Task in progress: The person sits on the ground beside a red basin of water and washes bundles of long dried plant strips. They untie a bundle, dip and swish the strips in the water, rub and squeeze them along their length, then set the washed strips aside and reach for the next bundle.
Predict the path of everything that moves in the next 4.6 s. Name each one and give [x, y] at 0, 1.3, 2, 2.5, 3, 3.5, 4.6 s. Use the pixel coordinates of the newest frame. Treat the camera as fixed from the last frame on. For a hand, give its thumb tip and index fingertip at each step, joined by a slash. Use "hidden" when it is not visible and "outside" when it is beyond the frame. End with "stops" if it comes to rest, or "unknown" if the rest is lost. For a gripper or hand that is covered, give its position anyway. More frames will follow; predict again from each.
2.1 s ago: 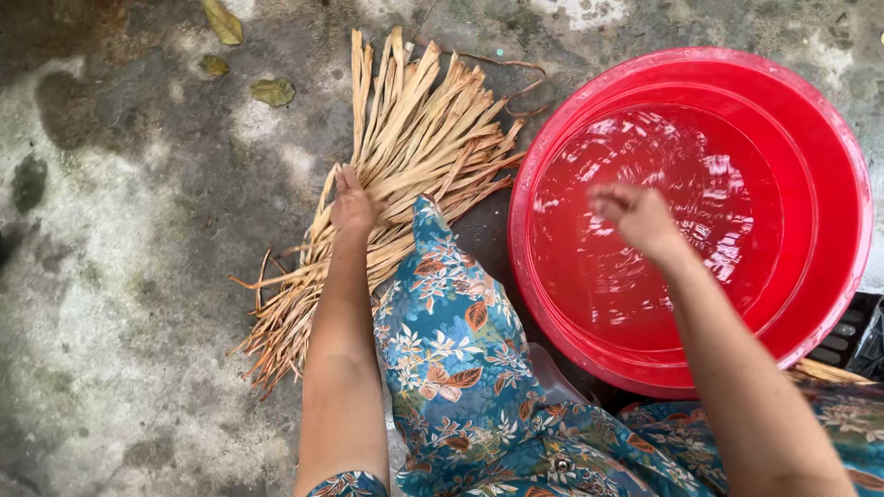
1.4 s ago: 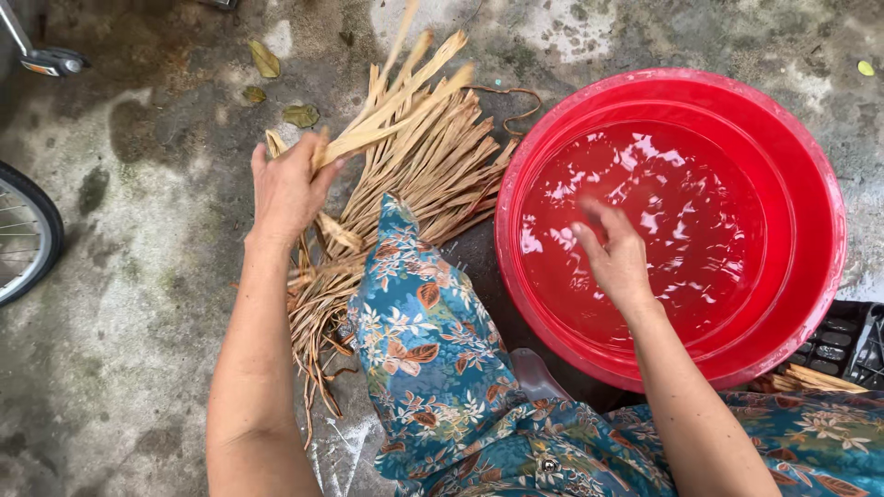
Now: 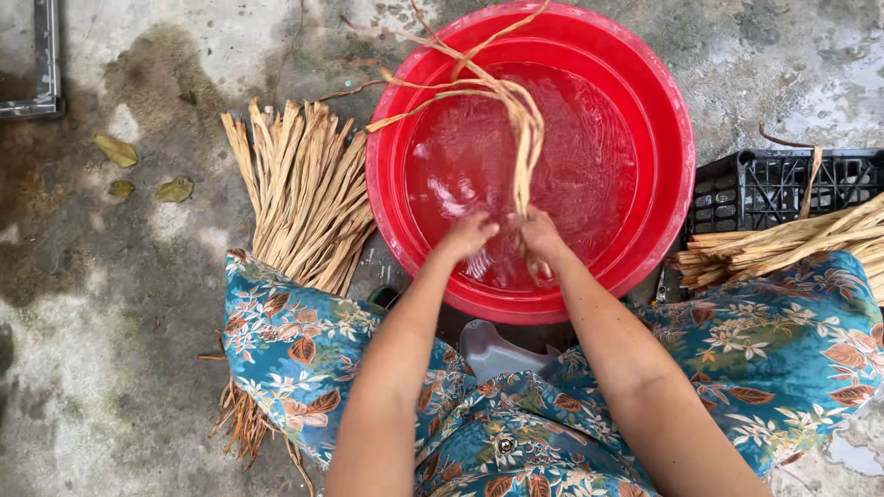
small bunch of dried plant strips: [522, 117] [506, 134] [484, 133] [501, 137] [529, 167] [508, 179] [530, 206]
left hand: [503, 225]/[497, 217] [521, 203]/[540, 204] [459, 192]/[483, 187] [511, 217]/[498, 210] [520, 204]/[530, 217] [505, 196]/[533, 194] [553, 257]/[544, 268]
right hand: [510, 205]/[510, 201] [537, 196]/[540, 195] [472, 215]/[491, 191] [535, 185]/[531, 191] [532, 197]/[532, 204] [523, 189]/[532, 171] [531, 189]/[523, 196]

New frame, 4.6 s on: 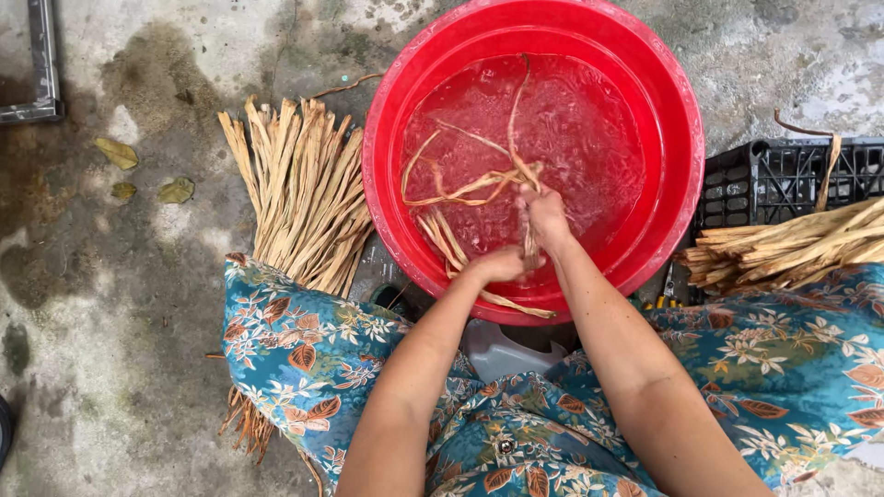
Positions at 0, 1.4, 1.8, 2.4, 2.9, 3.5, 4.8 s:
small bunch of dried plant strips: [525, 200] [466, 83] [460, 81] [477, 81] [490, 83] [513, 114] [550, 180]
left hand: [548, 251]/[539, 262] [479, 215]/[455, 194] [465, 204]/[428, 189] [488, 212]/[482, 208] [491, 230]/[485, 246] [454, 226]/[453, 230] [481, 256]/[484, 284]
right hand: [525, 183]/[518, 190] [506, 195]/[508, 201] [520, 207]/[517, 205] [487, 220]/[484, 218] [475, 206]/[477, 227] [512, 161]/[499, 178] [576, 130]/[563, 134]

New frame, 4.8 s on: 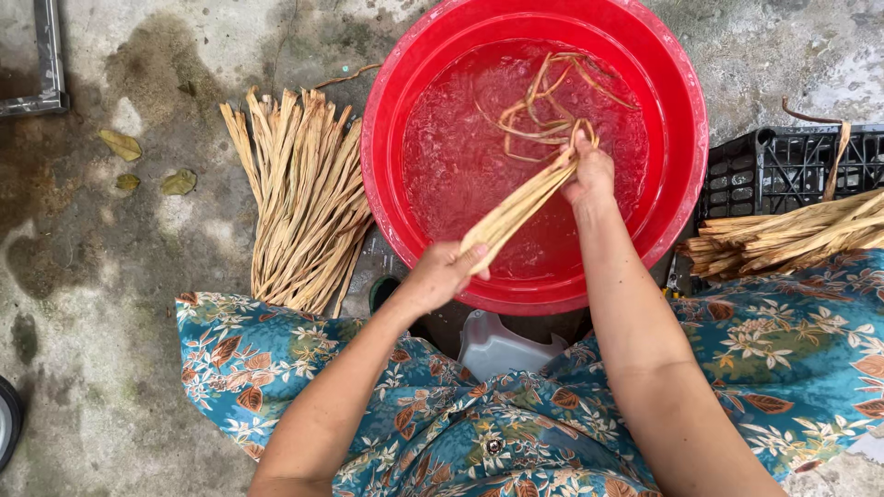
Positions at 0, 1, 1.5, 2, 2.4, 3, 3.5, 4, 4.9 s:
small bunch of dried plant strips: [552, 173] [491, 124] [568, 177] [523, 115] [520, 108] [499, 113] [538, 108] [533, 91] [632, 130]
left hand: [482, 249]/[485, 277] [430, 206]/[445, 194] [500, 244]/[510, 249] [486, 209]/[501, 211] [507, 247]/[513, 252] [413, 200]/[425, 196] [499, 263]/[495, 244] [485, 205]/[477, 210] [431, 139]/[433, 135]
right hand: [580, 122]/[567, 126] [608, 128]/[584, 132] [595, 126]/[574, 129] [503, 150]/[481, 165] [490, 172]/[482, 172] [636, 125]/[616, 134] [470, 223]/[465, 231] [498, 215]/[502, 214] [831, 159]/[823, 172]

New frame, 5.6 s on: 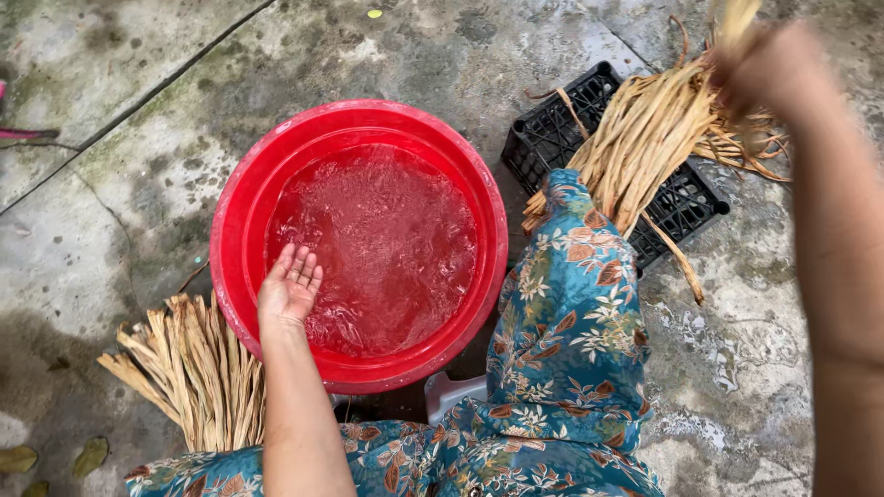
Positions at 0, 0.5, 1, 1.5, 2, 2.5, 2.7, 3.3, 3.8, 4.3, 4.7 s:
small bunch of dried plant strips: [735, 41] [687, 98] hidden hidden hidden hidden hidden hidden hidden hidden hidden
thicker bunch of dried plant strips: hidden hidden hidden hidden [261, 414] [172, 415] [135, 421] [239, 410] [238, 427] [186, 444] [53, 448]
left hand: [286, 256]/[292, 245] [147, 287]/[148, 276] [213, 376]/[196, 372] [272, 400]/[228, 408] [278, 399]/[261, 400] [186, 402]/[184, 416] [150, 402]/[150, 409] [273, 399]/[226, 401] [265, 426]/[246, 431] [200, 446]/[181, 450] [84, 450]/[47, 446]
right hand: [716, 73]/[721, 90] [650, 143]/[687, 134] [486, 198]/[472, 164] [492, 223]/[470, 199] [488, 224]/[470, 201] [468, 228]/[450, 205] [465, 231]/[448, 205] [476, 232]/[456, 212] [466, 232]/[451, 212] [457, 224]/[437, 202] [419, 240]/[393, 215]

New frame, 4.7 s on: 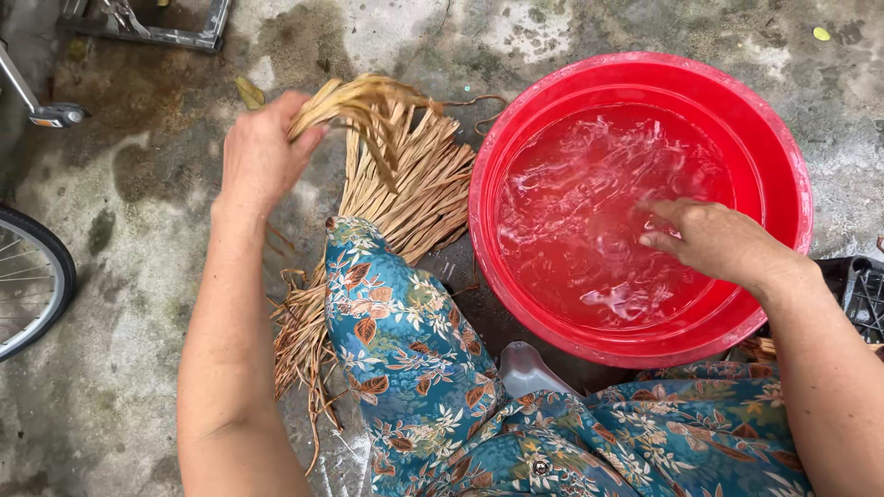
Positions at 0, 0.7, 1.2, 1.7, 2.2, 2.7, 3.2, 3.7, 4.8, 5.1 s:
thicker bunch of dried plant strips: [315, 110] [745, 87] [605, 155] [584, 174] [580, 173] [580, 179] [584, 188] [597, 182] [598, 181] [602, 195]
right hand: [645, 240]/[642, 199] [671, 159]/[687, 132] [661, 253]/[683, 248] [584, 277]/[583, 278] [554, 245]/[571, 230] [559, 252]/[564, 240] [568, 244]/[570, 236] [602, 250]/[588, 255] [559, 246]/[576, 227] [611, 256]/[613, 246]

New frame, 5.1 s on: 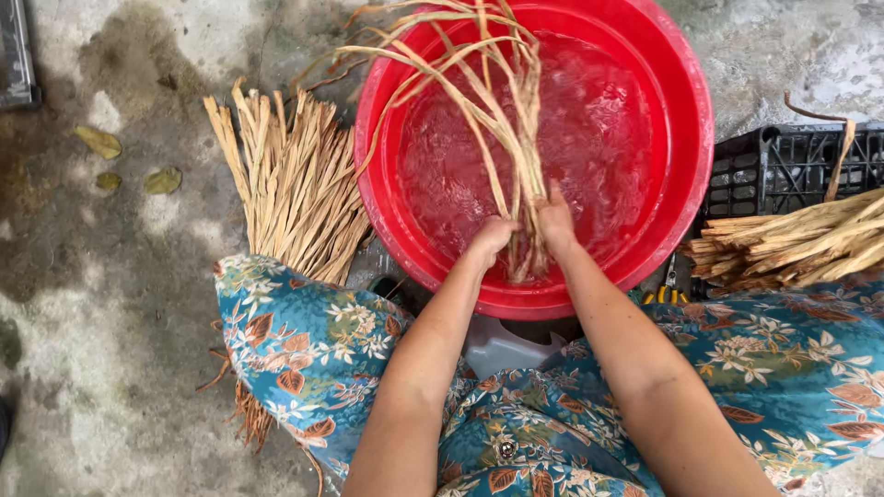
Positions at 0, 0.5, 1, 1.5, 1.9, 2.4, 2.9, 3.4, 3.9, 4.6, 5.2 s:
thicker bunch of dried plant strips: [514, 124] [502, 144] [543, 138] [502, 147] [506, 151] [502, 162] [543, 200] [474, 183] [478, 186] [513, 191] [542, 238]
left hand: [532, 215]/[534, 222] [512, 209]/[509, 201] [504, 177]/[503, 190] [489, 166]/[523, 167] [499, 169]/[533, 165] [517, 179]/[532, 178] [563, 263]/[556, 250] [466, 150]/[497, 130] [468, 151]/[491, 136] [521, 171]/[526, 181] [534, 195]/[538, 198]
right hand: [540, 187]/[541, 174] [528, 177]/[522, 178] [525, 176]/[530, 173] [510, 172]/[517, 151] [518, 164]/[530, 139] [523, 174]/[530, 153] [521, 186]/[534, 163] [477, 149]/[503, 129] [479, 166]/[485, 147] [518, 154]/[519, 158] [543, 165]/[551, 161]

